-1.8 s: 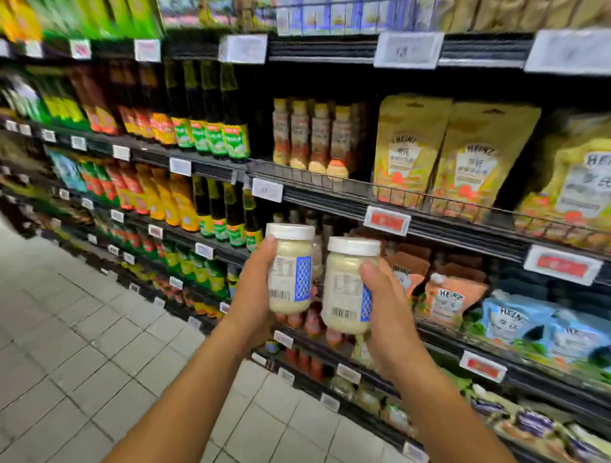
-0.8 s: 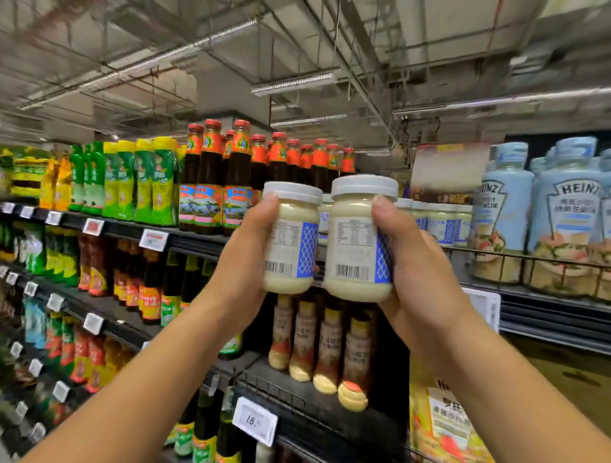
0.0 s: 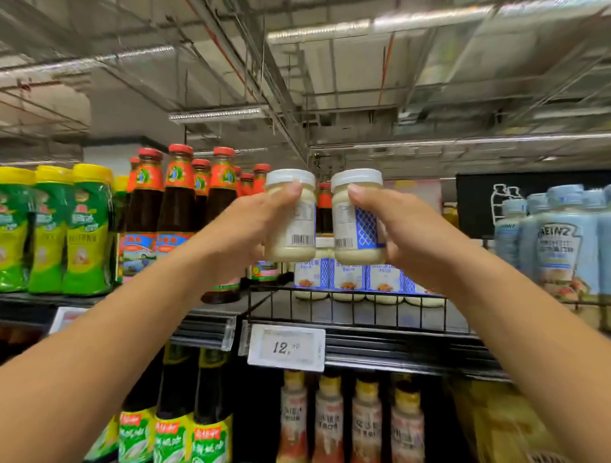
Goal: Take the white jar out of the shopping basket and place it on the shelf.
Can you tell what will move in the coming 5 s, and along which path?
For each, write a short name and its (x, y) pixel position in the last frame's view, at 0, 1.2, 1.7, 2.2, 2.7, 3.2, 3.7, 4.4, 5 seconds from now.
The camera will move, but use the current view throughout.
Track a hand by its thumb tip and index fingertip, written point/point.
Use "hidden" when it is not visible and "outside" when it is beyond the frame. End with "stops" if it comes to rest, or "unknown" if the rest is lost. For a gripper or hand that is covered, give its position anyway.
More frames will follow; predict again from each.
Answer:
white mayonnaise jar with blue label: (290, 216) (298, 276) (300, 277) (300, 277) (302, 275) (302, 274) (303, 273) (279, 272) hidden
white mayonnaise jar with blue label: (358, 217) (340, 277) (341, 278) (341, 277) (344, 277) (346, 275) (343, 274) hidden hidden
left hand: (304, 189)/(312, 205) (302, 244)/(306, 226) (315, 250)/(312, 239) (310, 256)/(309, 243) (301, 263)/(304, 241) (312, 265)/(303, 242) (313, 253)/(301, 225) (393, 245)/(389, 235) outside
right hand: (347, 193)/(334, 205) (339, 234)/(344, 232) (329, 238)/(340, 244) (338, 245)/(342, 246) (346, 257)/(342, 244) (347, 256)/(341, 243) (347, 249)/(350, 232) (442, 263)/(441, 263) outside

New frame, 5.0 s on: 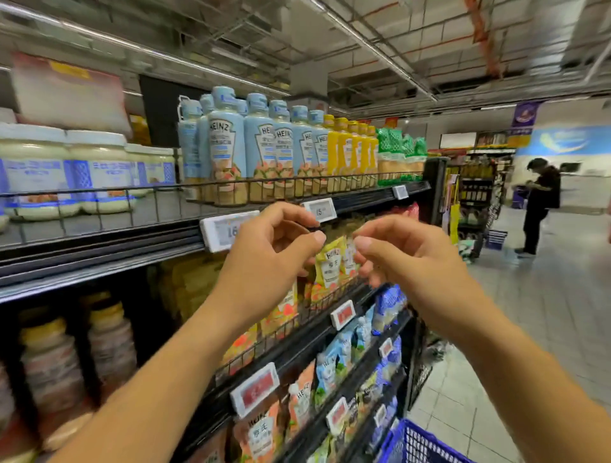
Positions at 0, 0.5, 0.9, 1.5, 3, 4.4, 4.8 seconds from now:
left hand: (322, 233)/(321, 227) (443, 279)/(446, 274) (472, 312)/(475, 307) (464, 318)/(465, 314) (450, 408)/(451, 408) outside outside
right hand: (353, 242)/(352, 243) (475, 295)/(478, 297) (510, 325)/(507, 324) (487, 325)/(484, 326) (501, 443)/(502, 448) outside outside

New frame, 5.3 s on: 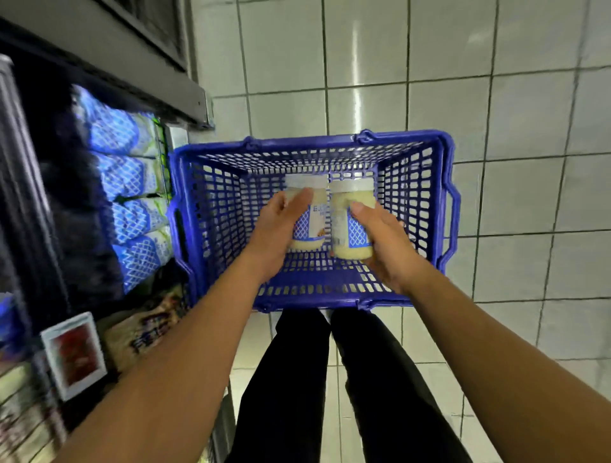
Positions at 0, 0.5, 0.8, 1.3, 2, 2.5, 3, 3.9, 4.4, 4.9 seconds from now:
white mayonnaise jar with blue label: (305, 213) (165, 270) hidden hidden hidden hidden hidden hidden hidden hidden
white mayonnaise jar with blue label: (351, 219) (392, 297) hidden hidden hidden hidden hidden hidden hidden hidden

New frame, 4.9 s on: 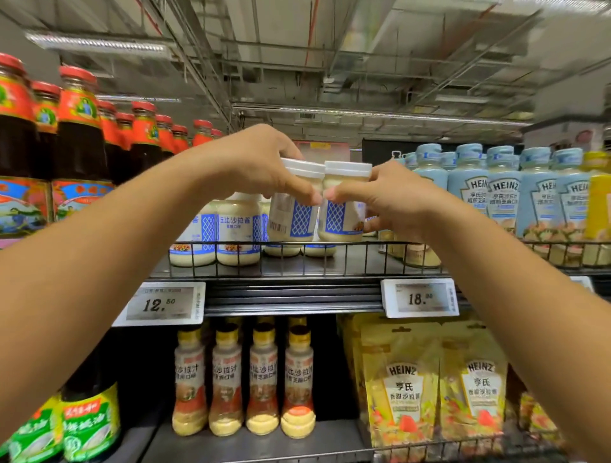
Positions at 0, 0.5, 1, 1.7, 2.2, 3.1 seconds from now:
white mayonnaise jar with blue label: (295, 202) (303, 228) (299, 231) (287, 228) (282, 228) (280, 228)
white mayonnaise jar with blue label: (344, 202) (347, 224) (342, 230) (328, 229) (324, 229) (323, 228)
left hand: (331, 203)/(310, 185) (331, 224)/(306, 211) (337, 195)/(288, 206) (307, 208)/(301, 200) (295, 207)/(301, 197) (294, 198)/(294, 178)
right hand: (322, 197)/(325, 203) (323, 215)/(336, 217) (338, 198)/(343, 207) (323, 203)/(331, 201) (316, 205)/(326, 201) (318, 193)/(335, 172)

